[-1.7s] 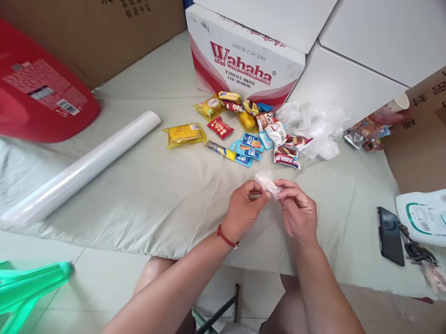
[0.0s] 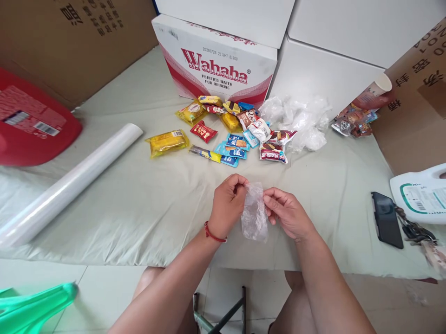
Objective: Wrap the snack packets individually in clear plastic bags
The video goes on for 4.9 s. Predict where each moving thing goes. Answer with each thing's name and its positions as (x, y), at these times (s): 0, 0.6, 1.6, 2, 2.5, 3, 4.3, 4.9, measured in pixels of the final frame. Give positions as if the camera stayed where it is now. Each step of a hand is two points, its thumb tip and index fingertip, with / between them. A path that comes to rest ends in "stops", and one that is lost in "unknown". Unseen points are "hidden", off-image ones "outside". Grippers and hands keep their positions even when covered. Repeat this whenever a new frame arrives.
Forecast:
clear plastic wrap sheet: (254, 212) (255, 215) (263, 188) (256, 190) (251, 194) (258, 190) (255, 189) (256, 187)
left hand: (244, 189)/(249, 190) (250, 187)/(252, 178) (238, 175)/(237, 183) (234, 172)/(231, 181) (227, 169)/(233, 180) (227, 167)/(223, 176) (221, 187)/(218, 184) (224, 180)/(219, 179)
right hand: (265, 195)/(260, 201) (261, 199)/(265, 202) (287, 187)/(289, 190) (284, 185)/(286, 187) (261, 200)/(261, 203) (296, 192)/(296, 192) (294, 168)/(293, 171) (288, 168)/(288, 169)

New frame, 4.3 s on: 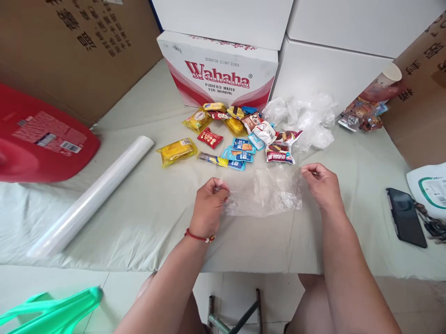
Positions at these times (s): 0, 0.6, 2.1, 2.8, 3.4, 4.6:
clear plastic wrap sheet: (263, 192) (264, 190) (263, 206) (261, 197) (252, 207) (272, 203)
left hand: (230, 193)/(227, 189) (233, 185)/(228, 184) (233, 182)/(243, 192) (259, 205)/(261, 211) (199, 182)/(202, 187) (248, 198)/(247, 180)
right hand: (302, 169)/(301, 172) (296, 169)/(295, 170) (241, 241)/(241, 245) (266, 192)/(271, 166) (283, 188)/(285, 195) (300, 176)/(302, 186)

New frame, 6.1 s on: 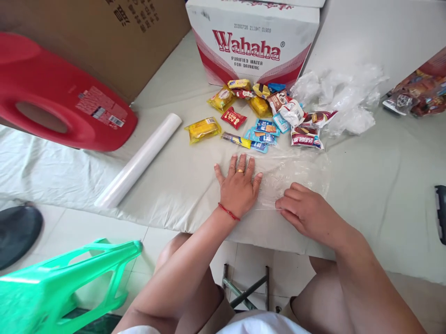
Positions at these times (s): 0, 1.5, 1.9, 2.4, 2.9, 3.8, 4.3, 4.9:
clear plastic wrap sheet: (287, 181) (295, 199) (291, 198) (287, 196) (285, 197) (283, 198) (283, 197) (275, 198)
left hand: (260, 173)/(255, 158) (262, 180)/(273, 180) (252, 158)/(254, 162) (250, 153)/(252, 153) (260, 173)/(267, 168) (274, 176)/(271, 159) (268, 170)/(259, 155) (265, 167)/(259, 152)
right hand: (281, 208)/(282, 215) (241, 204)/(236, 187) (237, 222)/(233, 201) (239, 259)/(229, 240) (235, 264)/(232, 250) (293, 180)/(298, 164) (320, 171)/(316, 165) (257, 108)/(260, 105)

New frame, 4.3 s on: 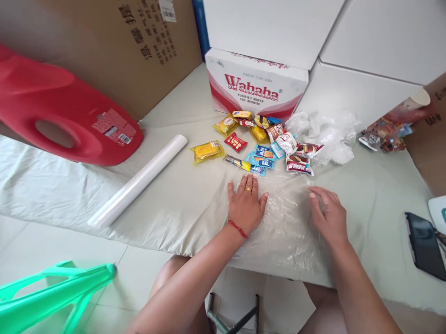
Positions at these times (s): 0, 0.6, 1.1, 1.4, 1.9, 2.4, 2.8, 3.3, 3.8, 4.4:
yellow cake packet: (259, 134) (254, 130) (281, 166) (247, 153) stops
yellow snack packet with black stripe: (261, 122) (261, 122) (261, 122) (261, 122) (261, 122) (256, 118) (297, 181) (277, 209) (274, 202) (268, 199)
left hand: (265, 193)/(257, 177) (263, 190)/(257, 175) (262, 192)/(257, 177) (263, 194)/(257, 177) (263, 194)/(258, 178) (263, 194)/(258, 178) (262, 193)/(258, 177) (255, 190)/(258, 177) (254, 187)/(256, 176) (258, 189)/(257, 176)
right hand: (311, 196)/(307, 190) (256, 136)/(259, 133) (285, 173)/(281, 162) (275, 153)/(274, 142) (275, 134)/(278, 131) (262, 120)/(259, 119) (305, 186)/(298, 183) (291, 207)/(281, 196) (273, 215)/(268, 196) (270, 129)/(273, 120)

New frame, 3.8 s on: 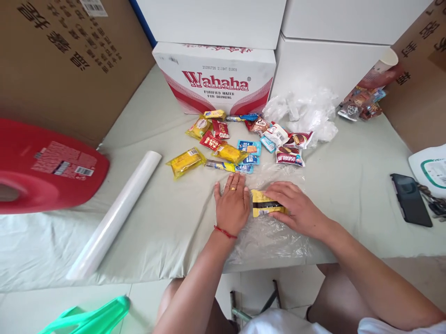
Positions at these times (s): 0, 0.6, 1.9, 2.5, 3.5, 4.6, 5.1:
clear plastic wrap sheet: (269, 223) (269, 223) (269, 223) (269, 223) (264, 222) (260, 197) (270, 197)
yellow snack packet with black stripe: (267, 203) (256, 209) (256, 209) (256, 209) (256, 209) hidden hidden
dark blue snack packet: (249, 117) (247, 118) (268, 207) (264, 206) (265, 204) (265, 204) (268, 202)
left hand: (245, 188)/(246, 175) (250, 189)/(246, 175) (243, 189)/(244, 175) (240, 191)/(239, 183) (251, 264)/(257, 257) (223, 188)/(224, 191) (259, 214)/(273, 204)
right hand: (269, 213)/(261, 195) (249, 123)/(250, 112) (271, 215)/(259, 199) (278, 217)/(271, 200) (294, 257)/(289, 243) (287, 184)/(289, 190) (290, 172)/(286, 172)

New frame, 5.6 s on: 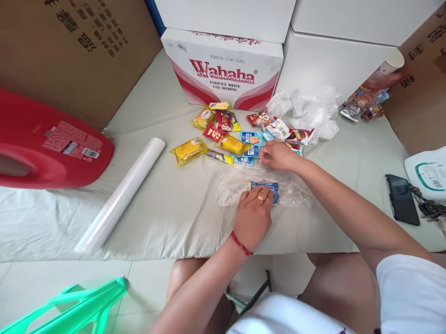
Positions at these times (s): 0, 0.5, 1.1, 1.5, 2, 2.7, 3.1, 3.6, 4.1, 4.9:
clear plastic wrap sheet: (265, 187) (252, 187) (254, 191) (255, 192) (249, 191) (252, 192) (264, 189) (277, 199) (278, 200) (273, 196)
dark blue snack packet: (266, 192) (263, 190) (256, 192) (257, 191) (257, 190) (256, 192) (263, 190) (267, 190) (266, 191) (262, 189)
left hand: (266, 201)/(275, 194) (257, 204)/(271, 198) (237, 185)/(224, 153) (225, 188)/(233, 191) (206, 161)/(214, 160) (234, 187)/(236, 186) (264, 190)/(274, 191) (267, 194)/(258, 173) (268, 197)/(261, 181) (266, 194)/(253, 177)
right hand: (261, 160)/(263, 161) (268, 200)/(267, 204) (267, 200)/(261, 205) (266, 200)/(263, 204) (267, 202)/(250, 196) (265, 204)/(253, 197) (275, 206)/(264, 196) (283, 190)/(284, 192) (290, 201)/(291, 205) (295, 200)/(286, 197)

